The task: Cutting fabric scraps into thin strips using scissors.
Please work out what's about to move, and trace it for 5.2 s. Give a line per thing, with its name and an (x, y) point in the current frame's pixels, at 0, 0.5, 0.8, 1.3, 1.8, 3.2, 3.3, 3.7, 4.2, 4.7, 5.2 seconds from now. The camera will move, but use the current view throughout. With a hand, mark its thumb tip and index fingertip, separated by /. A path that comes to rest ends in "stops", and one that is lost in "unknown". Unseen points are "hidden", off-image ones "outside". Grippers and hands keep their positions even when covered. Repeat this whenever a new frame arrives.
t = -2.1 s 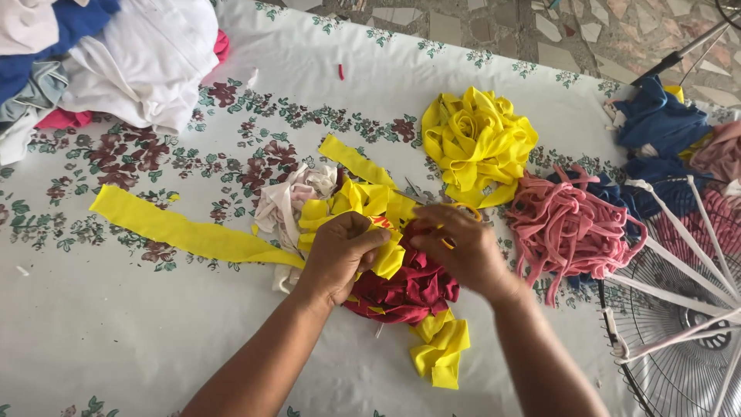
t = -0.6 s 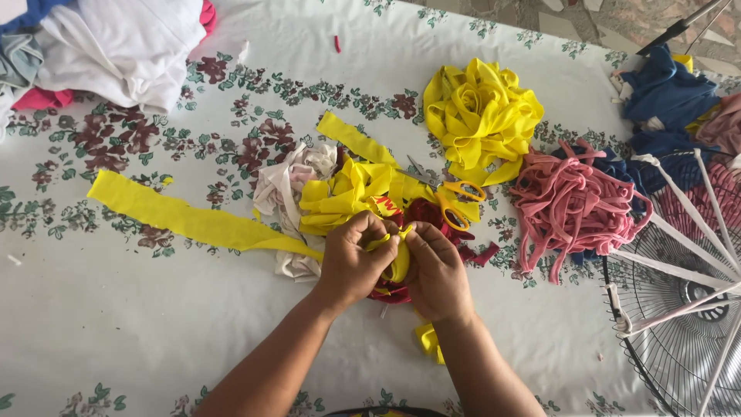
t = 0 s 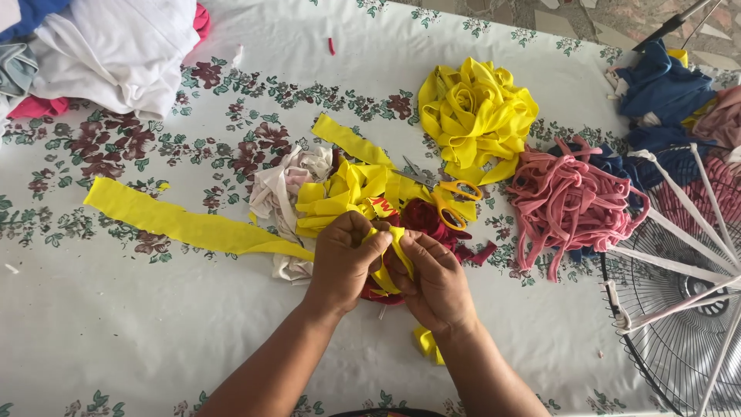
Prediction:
long yellow fabric strip: (391, 253) (400, 249) (403, 255) (388, 249) (392, 253) (408, 261) (407, 266) (400, 260) (406, 263) (405, 271) (408, 269)
left hand: (386, 238)/(369, 240) (388, 245)/(378, 251) (398, 250)/(384, 255) (391, 235)/(395, 237) (395, 242)/(400, 239) (400, 259)/(409, 246) (399, 262)/(407, 252) (396, 261)/(399, 258) (399, 268)/(403, 258) (397, 263)/(402, 254) (400, 257)/(406, 255)
right hand: (409, 237)/(399, 241) (409, 241)/(404, 235) (414, 247)/(407, 240) (409, 252)/(404, 252) (405, 254)/(405, 255) (416, 260)/(419, 260) (416, 263)/(417, 265) (408, 273)/(409, 273) (411, 270)/(414, 264) (413, 266)/(419, 256) (408, 265)/(412, 251)

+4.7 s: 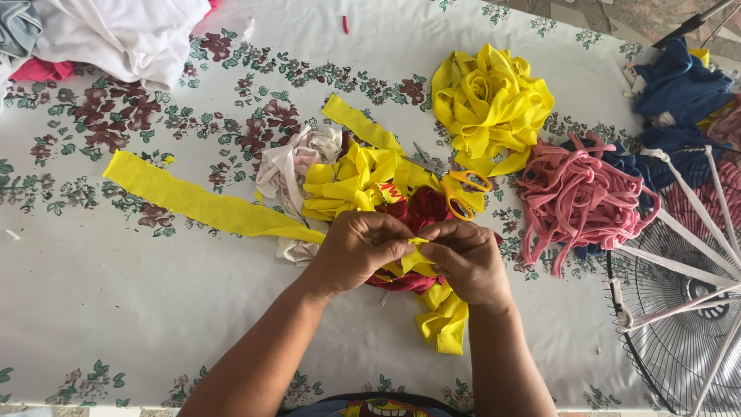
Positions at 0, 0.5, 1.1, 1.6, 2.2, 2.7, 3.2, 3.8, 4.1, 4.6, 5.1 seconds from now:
long yellow fabric strip: (413, 257) (417, 255) (407, 242) (415, 227) (412, 240) (400, 232) (405, 234) (412, 234) (414, 235) (414, 235) (421, 231)
left hand: (407, 249)/(412, 240) (411, 243)/(416, 241) (405, 226)/(402, 208) (407, 236)/(409, 226) (411, 227)/(417, 230) (396, 212)/(399, 218) (399, 214)/(403, 215) (404, 219)/(407, 218) (407, 221)/(410, 221) (408, 224)/(412, 224) (416, 233)/(422, 227)
right hand: (421, 253)/(428, 243) (417, 251)/(421, 237) (420, 242)/(423, 231) (426, 230)/(422, 235) (421, 236)/(417, 238) (423, 230)/(432, 227) (418, 237)/(418, 229) (429, 232)/(425, 221) (428, 231)/(423, 227) (421, 233)/(423, 223) (426, 232)/(432, 236)

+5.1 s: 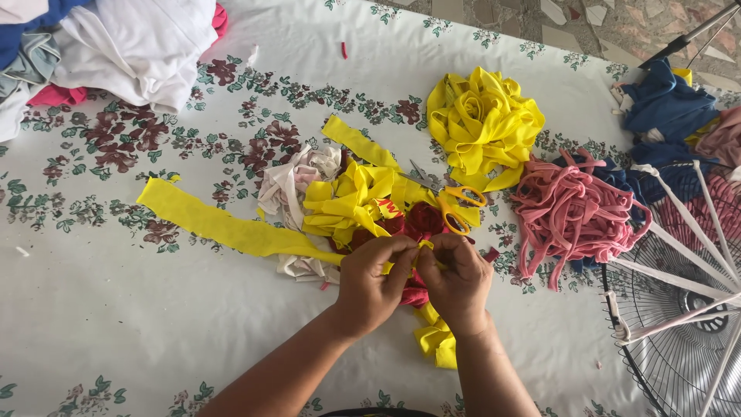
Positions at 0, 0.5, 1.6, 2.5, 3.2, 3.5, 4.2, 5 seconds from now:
long yellow fabric strip: (419, 249) (413, 267) (397, 248) (411, 255) (410, 252) (406, 252) (407, 258) (381, 210)
left hand: (414, 251)/(419, 245) (410, 255)/(417, 243) (370, 217)/(391, 222) (409, 255)/(409, 245) (406, 247)/(414, 243) (400, 238)/(409, 233) (392, 236)/(395, 229) (266, 198)/(264, 210)
right hand: (424, 249)/(430, 253) (426, 252)/(424, 249) (425, 262)/(418, 255) (421, 248)/(417, 246) (422, 251)/(417, 252) (418, 241)/(415, 244) (421, 249)/(416, 246) (549, 212)/(555, 222)

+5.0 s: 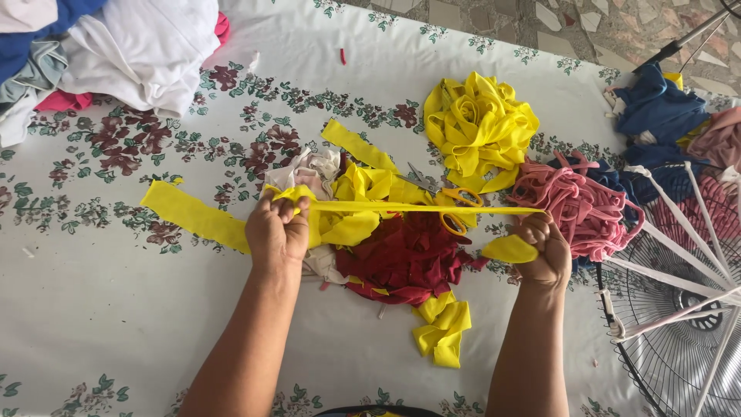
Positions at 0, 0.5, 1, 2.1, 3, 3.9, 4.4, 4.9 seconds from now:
long yellow fabric strip: (382, 207) (382, 216) (373, 236) (377, 246) (403, 246) (399, 265) (400, 254) (392, 246)
left hand: (270, 194)/(268, 205) (264, 185)/(272, 180) (360, 215)/(365, 215) (368, 212)/(371, 210) (370, 215)/(375, 214) (391, 231)/(395, 232) (394, 229)/(398, 227) (390, 226)/(396, 224)
right hand: (547, 211)/(553, 221) (568, 212)/(547, 221) (374, 261)/(374, 280) (390, 259)/(390, 242) (448, 241)/(444, 228) (446, 227)/(442, 225) (412, 245)/(418, 240) (408, 249)/(404, 237)

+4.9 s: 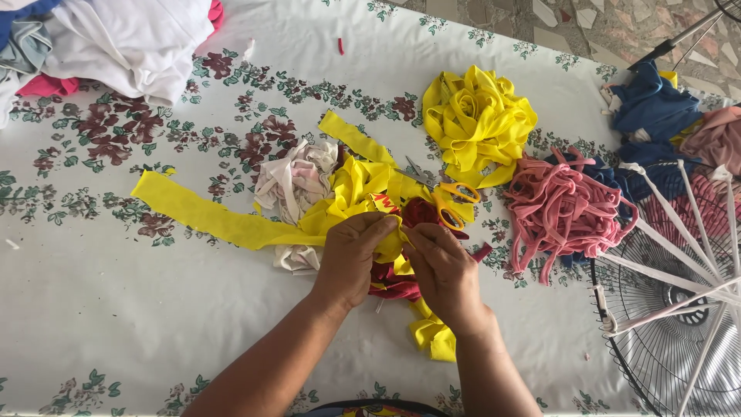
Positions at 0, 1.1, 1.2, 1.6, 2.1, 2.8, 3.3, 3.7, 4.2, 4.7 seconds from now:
long yellow fabric strip: (391, 241) (398, 234) (400, 234) (409, 254) (418, 241) (416, 255) (401, 273) (403, 272) (401, 239) (404, 259)
left hand: (389, 221)/(394, 219) (394, 227)/(399, 225) (395, 228)/(399, 229) (407, 236)/(413, 235) (417, 241)/(425, 237) (416, 241)/(422, 239) (408, 239)/(413, 236) (409, 242)/(411, 240) (355, 206)/(354, 201) (325, 191)/(330, 191)
right hand: (408, 245)/(405, 232) (411, 240)/(409, 229) (410, 238)/(407, 228) (415, 246)/(420, 244) (420, 246)/(420, 237) (424, 245)/(422, 239) (418, 245)/(419, 243) (420, 252)/(419, 248) (446, 226)/(445, 225) (476, 218)/(473, 210)

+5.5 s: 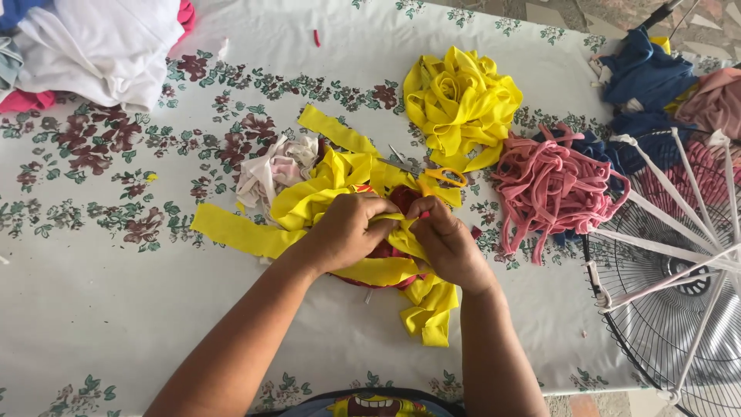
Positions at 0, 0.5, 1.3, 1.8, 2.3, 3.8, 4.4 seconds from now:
long yellow fabric strip: (399, 237) (399, 185) (396, 199) (377, 270) (383, 242) (305, 241) (389, 217)
left hand: (390, 224)/(399, 216) (251, 117)/(267, 134) (348, 174)/(357, 173) (385, 218)/(394, 201) (376, 223)/(383, 209) (378, 226)/(399, 196) (381, 214)/(362, 194)
right hand: (420, 224)/(410, 218) (465, 202)/(458, 193) (433, 216)/(424, 210) (408, 233)/(404, 227) (421, 220)/(419, 225) (404, 220)/(405, 217) (416, 215)/(414, 214)

